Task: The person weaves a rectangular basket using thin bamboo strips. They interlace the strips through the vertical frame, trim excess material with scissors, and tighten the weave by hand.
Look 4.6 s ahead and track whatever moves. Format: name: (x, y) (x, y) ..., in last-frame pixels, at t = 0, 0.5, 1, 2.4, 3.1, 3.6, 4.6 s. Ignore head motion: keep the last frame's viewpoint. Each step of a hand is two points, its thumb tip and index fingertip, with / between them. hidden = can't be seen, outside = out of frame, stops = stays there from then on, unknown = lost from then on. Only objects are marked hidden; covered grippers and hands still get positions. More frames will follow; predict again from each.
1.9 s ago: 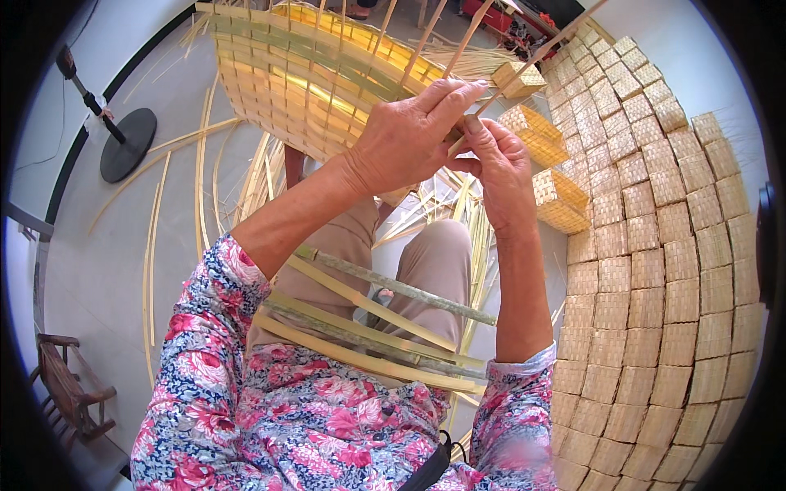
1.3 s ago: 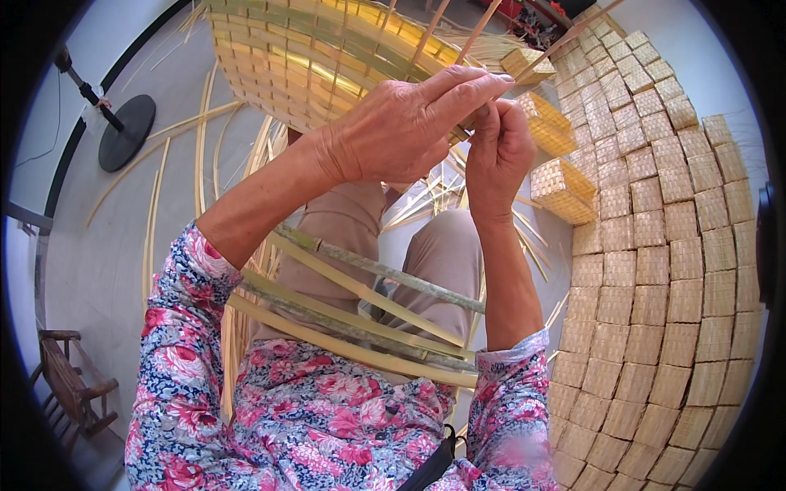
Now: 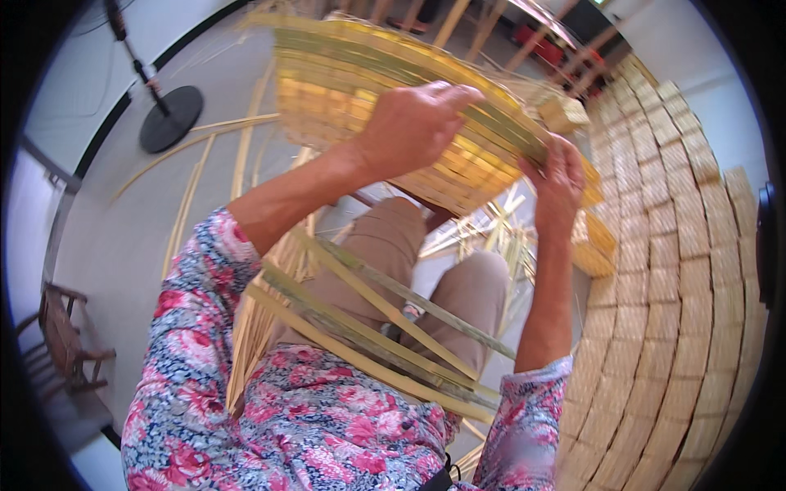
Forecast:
woven bamboo basket: (399, 123) (410, 111) (390, 104) (372, 147) (379, 152) (380, 163) (404, 146)
yellow-green bamboo strip: (411, 59) (420, 63) (399, 61) (438, 101) (452, 115) (453, 129) (459, 118)
left hand: (462, 119)/(483, 98) (547, 109)/(547, 95) (550, 108)/(541, 102) (284, 89)/(325, 82) (350, 121)/(369, 91) (345, 111)/(351, 107) (348, 113)/(360, 105)
right hand: (560, 144)/(548, 138) (548, 139)/(534, 137) (541, 141)/(530, 137) (339, 97)/(354, 105) (353, 99)/(352, 107) (362, 106)/(344, 114) (360, 151)/(384, 82)

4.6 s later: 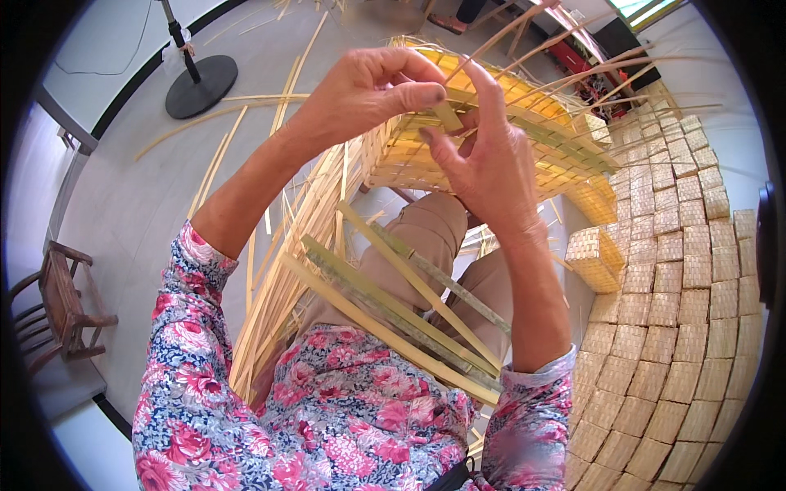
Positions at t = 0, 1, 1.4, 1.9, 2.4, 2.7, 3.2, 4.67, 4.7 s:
yellow-green bamboo strip: (534, 119) (534, 115) (540, 114) (540, 114) (546, 106) (544, 106) (535, 93) hidden hidden
left hand: (433, 92)/(440, 88) (432, 100)/(438, 88) (451, 93)/(457, 73) (455, 109)/(457, 100) (465, 93)/(463, 86) (470, 85)/(480, 74) (426, 73)/(436, 54) (374, 27)/(357, 8) (371, 43)/(360, 25)
right hand: (433, 132)/(467, 71) (452, 138)/(463, 62) (478, 128)/(480, 46) (485, 138)/(490, 52) (497, 131)/(513, 58) (490, 131)/(513, 56) (475, 136)/(502, 79) (612, 160)/(604, 153) (614, 160)/(606, 153)

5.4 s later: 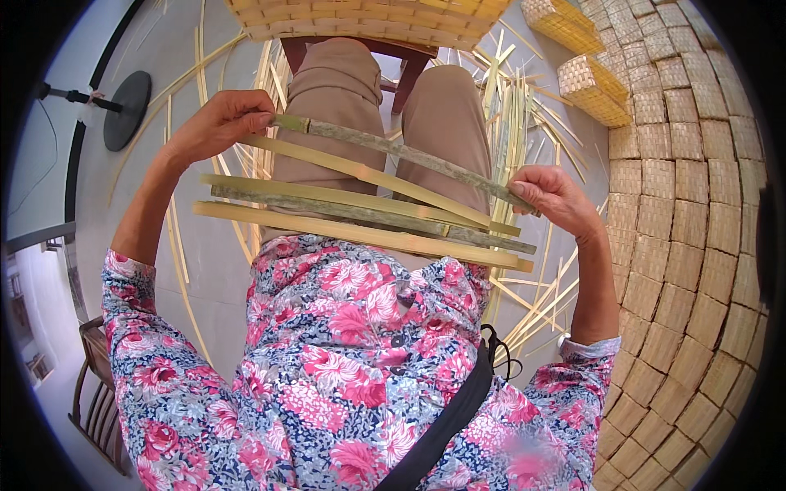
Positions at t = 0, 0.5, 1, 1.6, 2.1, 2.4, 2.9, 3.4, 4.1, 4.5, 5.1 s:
woven bamboo basket: (368, 15) (368, 15) (368, 15) outside outside outside outside outside outside outside outside
mottled green bamboo strip: (399, 150) (375, 76) outside (662, 4) (672, 14) (675, 17) (675, 24) (664, 1) outside hidden outside
left hand: (270, 119)/(267, 126) (236, 61)/(250, 55) outside unknown
right hand: (515, 184)/(508, 194) (514, 154)/(511, 165) (536, 119)/(528, 115) outside outside outside outside outside outside outside outside

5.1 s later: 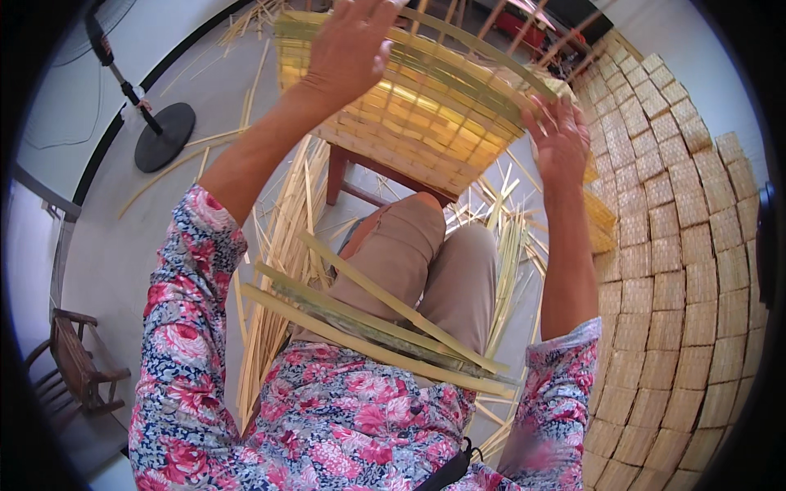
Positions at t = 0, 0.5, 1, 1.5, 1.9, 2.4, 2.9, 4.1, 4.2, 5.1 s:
woven bamboo basket: (411, 110) (411, 115) (397, 103) (400, 106) (410, 107) (404, 118) (405, 118) (389, 168) (389, 168) (381, 118)
mottled green bamboo strip: (461, 37) (437, 52) (417, 40) (407, 36) (421, 44) (430, 51) (418, 48) hidden hidden (400, 66)
pale yellow bamboo strip: (395, 306) (395, 306) (395, 306) (395, 306) (395, 306) (395, 306) (395, 306) (411, 285) (415, 278) (661, 149)
left hand: (385, 38)/outside (376, 41)/(403, 11) (364, 57)/(391, 20) (348, 49)/(374, 12) (338, 56)/(366, 20) (388, 60)/(425, 25) (527, 78)/(532, 60) (323, 238)/(310, 244) (321, 230)/(311, 237) outside
right hand: (566, 98)/(558, 101) (554, 99)/(550, 106) (544, 103)/(538, 109) (553, 112)/(544, 108) (544, 108)/(539, 105) (543, 111)/(540, 110) (532, 113)/(526, 111) (499, 328)/(493, 336) (503, 319)/(496, 327) (555, 157)/(556, 143)

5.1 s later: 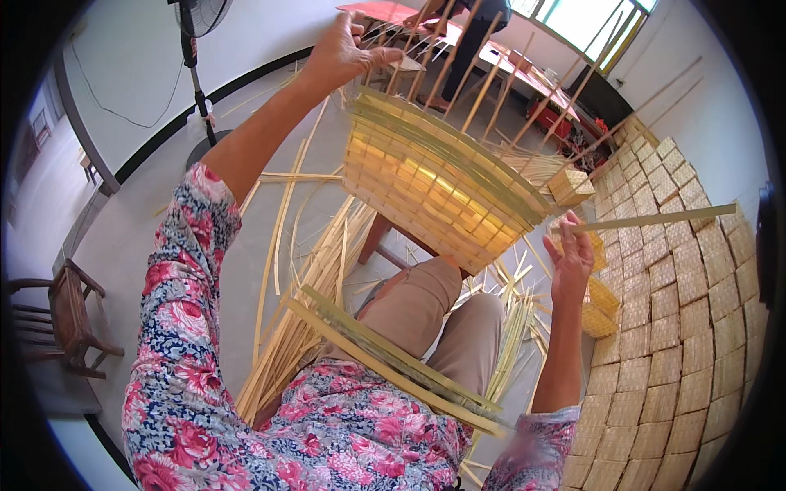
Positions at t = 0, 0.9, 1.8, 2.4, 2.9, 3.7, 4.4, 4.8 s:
woven bamboo basket: (436, 184) (434, 195) (445, 198) (454, 199) (443, 196) (445, 189) (444, 196) (440, 189)
pale yellow bamboo strip: (653, 218) (634, 186) (640, 193) (677, 249) (700, 144) (498, 153) (478, 127) (468, 131)
left hand: (397, 52)/(372, 31) (471, 96)/(468, 68) (545, 162)/(565, 123) (536, 175)/(567, 180) (514, 205)/(543, 213) (535, 90)/(521, 14) (429, 130)/(459, 109) (427, 132)/(455, 117)
right hand: (568, 230)/(570, 219) (530, 208)/(527, 212) (528, 209)/(528, 208) (567, 212)/(567, 203) (569, 211)/(564, 205) (561, 207)/(551, 192) (562, 204)/(559, 199) (558, 206)/(554, 203)

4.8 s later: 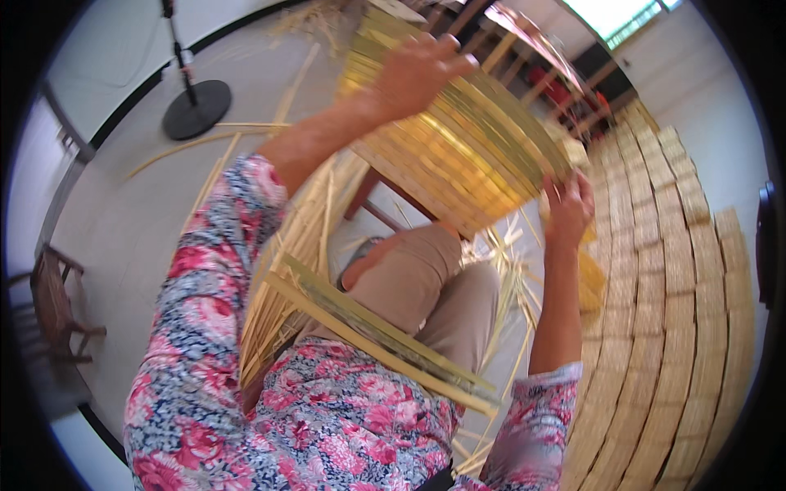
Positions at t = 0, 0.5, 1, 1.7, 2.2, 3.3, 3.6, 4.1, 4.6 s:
woven bamboo basket: (448, 141) (456, 135) (452, 143) (460, 146) (463, 148) (469, 154) (468, 151) (469, 153) (475, 159)
pale yellow bamboo strip: (485, 81) (489, 93) (493, 92) (503, 99) (506, 102) (511, 107) (510, 105) (507, 105) (508, 112)
left hand: (438, 76)/(474, 62) (446, 99)/(479, 76) (397, 50)/(401, 33) (421, 46)/(416, 31) (442, 44)/(439, 40) (457, 73)/(451, 59) (455, 72)/(449, 57) (457, 73)/(449, 61) (536, 96)/(534, 93)
right hand: (576, 176)/(572, 173) (581, 177)/(579, 177) (584, 185)/(579, 186) (587, 191)/(582, 190) (588, 192)/(584, 191) (590, 195)/(585, 193) (590, 195)/(585, 193) (585, 192)/(582, 190) (584, 190)/(579, 189)

